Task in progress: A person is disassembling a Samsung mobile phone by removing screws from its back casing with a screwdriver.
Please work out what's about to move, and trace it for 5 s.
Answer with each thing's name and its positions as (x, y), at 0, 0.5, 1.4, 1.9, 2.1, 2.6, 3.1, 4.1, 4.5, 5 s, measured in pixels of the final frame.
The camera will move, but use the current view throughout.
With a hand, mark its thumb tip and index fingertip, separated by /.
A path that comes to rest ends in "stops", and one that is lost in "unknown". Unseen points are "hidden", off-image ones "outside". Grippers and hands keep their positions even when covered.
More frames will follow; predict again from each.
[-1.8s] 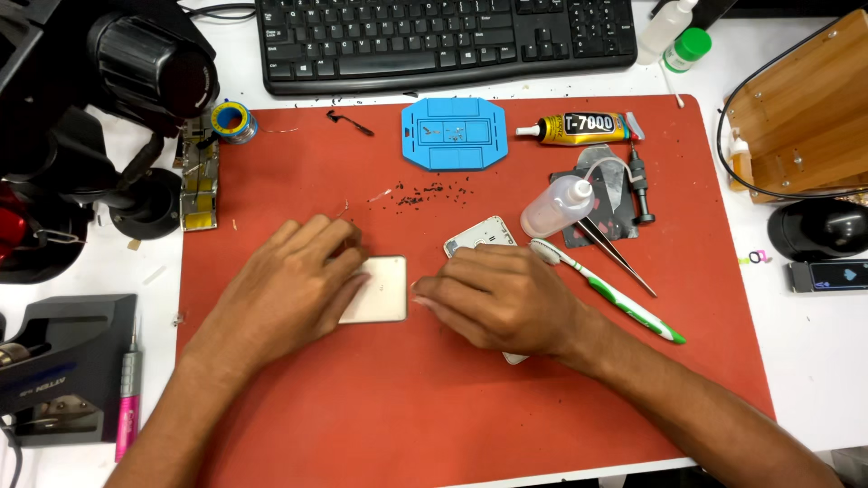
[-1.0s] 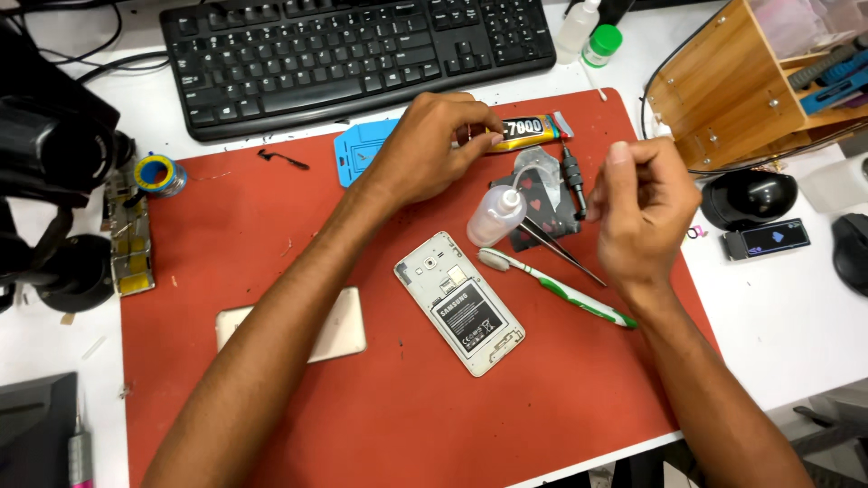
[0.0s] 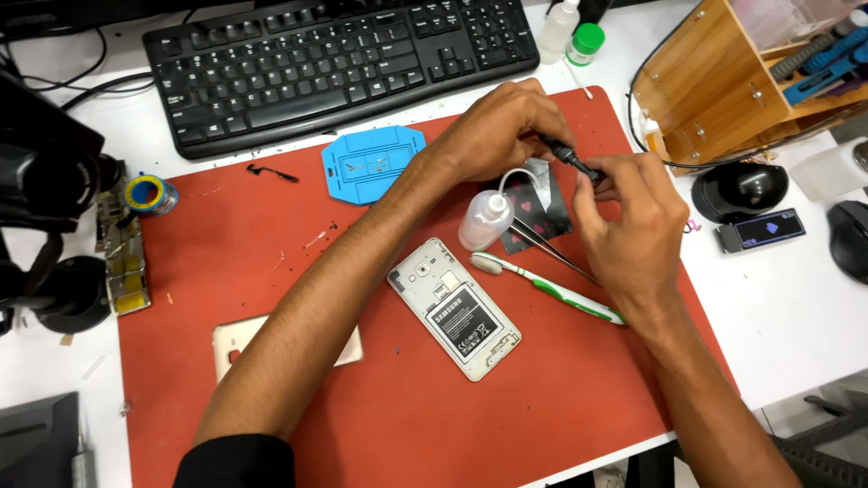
dark grey precision screwdriver: (567, 155) (462, 129) (467, 140) (433, 124) (423, 125) (439, 153) (430, 172) (431, 165) (441, 170) (446, 166)
translucent squeeze bottle with curved spout: (484, 221) (484, 221) (580, 126) stops
left hand: (548, 152)/(575, 150) (449, 139)/(458, 128) (460, 159)/(477, 131) (440, 149)/(433, 126) (432, 150)/(421, 122) (366, 155)/(377, 133) (344, 157)/(353, 148) (379, 161)/(382, 161) (371, 154)/(375, 156) (359, 164)/(364, 161)
right hand: (588, 173)/(588, 165) (506, 257)/(523, 161) (563, 143)/(603, 104) (562, 158)/(600, 183) (478, 161)/(494, 129) (444, 147)/(433, 139) (420, 170)/(424, 156) (429, 160)/(424, 155) (439, 173)/(436, 156) (437, 171)/(438, 151)

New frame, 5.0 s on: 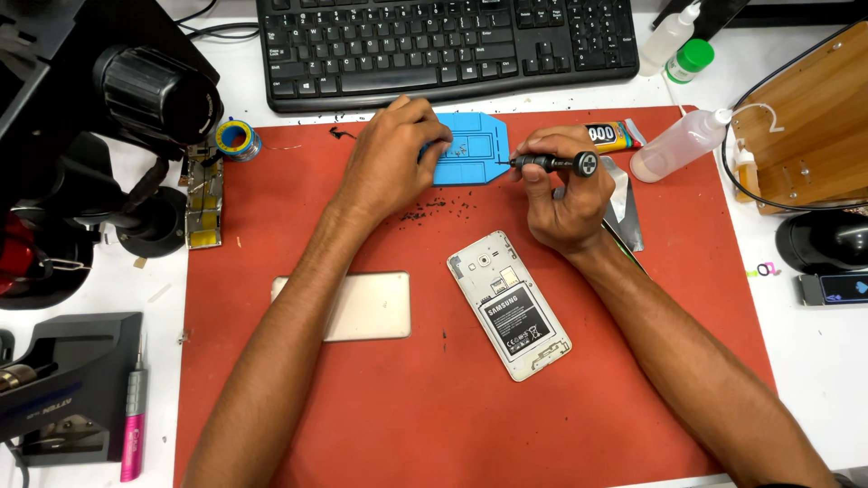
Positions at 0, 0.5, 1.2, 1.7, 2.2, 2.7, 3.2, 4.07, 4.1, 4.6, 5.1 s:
dark grey precision screwdriver: (547, 161) (546, 158) (534, 155) (557, 218) (539, 264) (532, 274) (548, 204) (541, 250) (542, 250) (550, 256) (564, 217)
Samsung phone with exposed battery: (509, 306) (509, 306) (509, 306) (509, 306) (507, 307) (483, 313) stops
tiny phone screw: hidden hidden (464, 183) hidden hidden hidden (470, 246) (466, 262) (466, 263) (474, 268) (493, 260)
left hand: (440, 146)/(446, 144) (442, 142)/(446, 144) (458, 187)/(457, 179) (448, 303)/(462, 296) (473, 288)/(486, 273) (471, 276)/(485, 259) (464, 254)/(468, 239) (455, 262)/(463, 256) (455, 262)/(463, 256) (466, 271)/(466, 261) (459, 265)/(456, 241)
right hand: (533, 165)/(535, 146) (533, 161)/(533, 146) (546, 141)/(534, 134) (554, 200)/(541, 208) (524, 242)/(511, 259) (519, 250)/(500, 266) (560, 196)/(548, 188) (534, 255)/(540, 236) (533, 256)/(540, 237) (531, 265)/(540, 243) (551, 227)/(596, 169)

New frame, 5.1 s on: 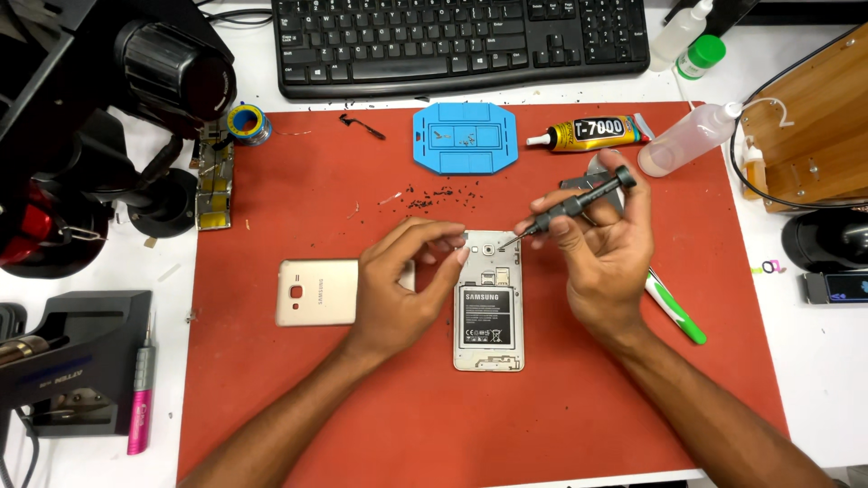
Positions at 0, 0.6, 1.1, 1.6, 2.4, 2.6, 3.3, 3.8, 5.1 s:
dark grey precision screwdriver: (571, 206) (563, 188) (555, 193) (545, 203) (539, 206) (543, 207) (545, 206) (525, 195) (541, 190)
tiny phone screw: (499, 248) (520, 233) (520, 235) (518, 236) hidden hidden hidden hidden hidden
left hand: (465, 251)/(463, 227) (503, 379)/(486, 227) (494, 383)/(484, 235) (495, 385)/(480, 241) (480, 391)/(471, 231) (480, 391)/(471, 232) (529, 400)/(548, 346) (532, 363)/(522, 338) (554, 433)/(573, 395)
right hand: (557, 216)/(604, 159) (545, 202)/(594, 159) (537, 207)/(579, 163) (529, 220)/(563, 182) (523, 223)/(558, 187) (511, 227)/(567, 191) (522, 224)/(566, 188) (512, 210)/(532, 168) (533, 207)/(562, 170)

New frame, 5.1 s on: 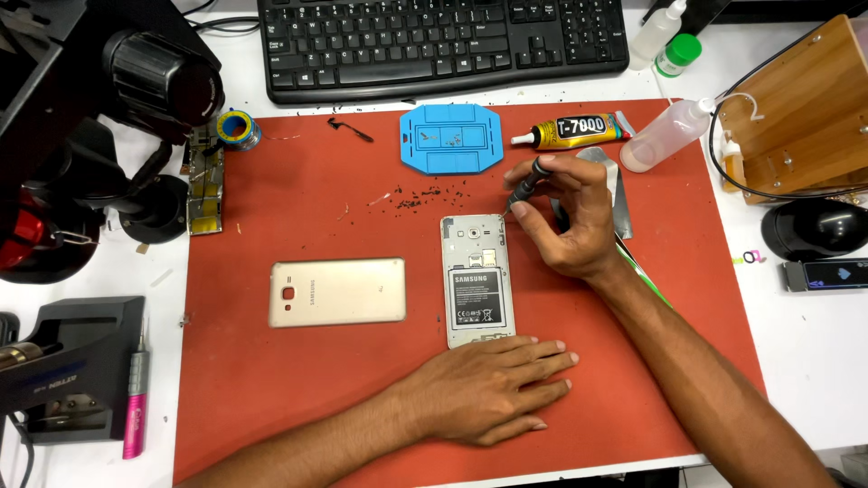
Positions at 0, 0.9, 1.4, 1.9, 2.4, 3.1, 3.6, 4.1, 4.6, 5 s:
left hand: (546, 423)/(564, 385) (543, 441)/(568, 386) (543, 442)/(568, 387) (546, 421)/(566, 386) (594, 442)/(614, 382) (543, 472)/(555, 383) outside/(701, 477) (605, 455)/(629, 425) (637, 476)/(683, 471) unknown
right hand: (519, 203)/(546, 166) (516, 203)/(540, 172) (521, 201)/(553, 167) (506, 206)/(563, 163) (526, 199)/(558, 167) (532, 195)/(549, 167) (525, 193)/(545, 165) (503, 205)/(550, 168) (517, 204)/(532, 163) (499, 212)/(536, 171)

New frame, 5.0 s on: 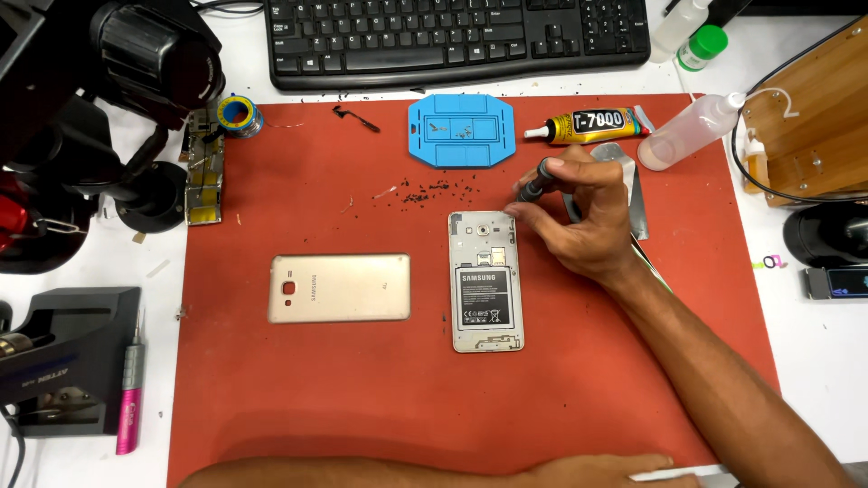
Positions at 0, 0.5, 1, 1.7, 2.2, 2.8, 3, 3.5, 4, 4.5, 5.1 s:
dark grey precision screwdriver: (534, 186) (543, 182) (544, 180) (537, 184) (540, 184) (536, 186) (535, 183) (530, 186) (535, 184) (583, 154) (576, 159)
right hand: (513, 209)/(555, 167) (525, 202)/(566, 167) (541, 194)/(571, 165) (531, 200)/(560, 168) (517, 205)/(562, 168) (516, 206)/(556, 171) (526, 200)/(555, 165) (520, 204)/(554, 169) (525, 200)/(558, 165) (559, 173)/(621, 124) (552, 177)/(617, 115)

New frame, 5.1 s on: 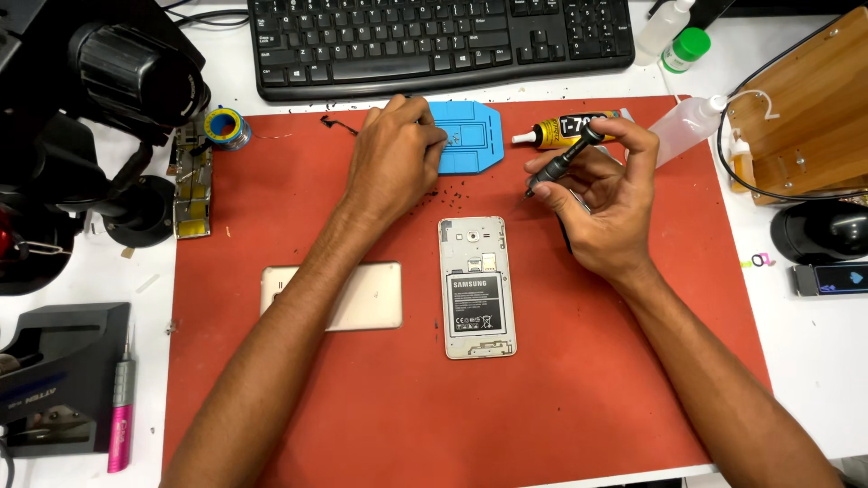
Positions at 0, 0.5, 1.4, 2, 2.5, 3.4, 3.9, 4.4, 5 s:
dark grey precision screwdriver: (560, 163) (555, 165) (527, 168) (556, 175) (556, 190) (555, 192) (552, 192) (556, 191) (548, 190)
left hand: (436, 143)/(442, 144) (436, 139)/(438, 143) (444, 192)/(446, 220) (460, 215)/(458, 203) (471, 226)/(465, 214) stops
right hand: (538, 181)/(598, 119) (534, 181)/(591, 119) (518, 180)/(575, 126) (539, 190)/(608, 133) (541, 204)/(608, 143) (538, 204)/(604, 141) (534, 202)/(599, 137) (540, 201)/(606, 139) (530, 204)/(598, 136)

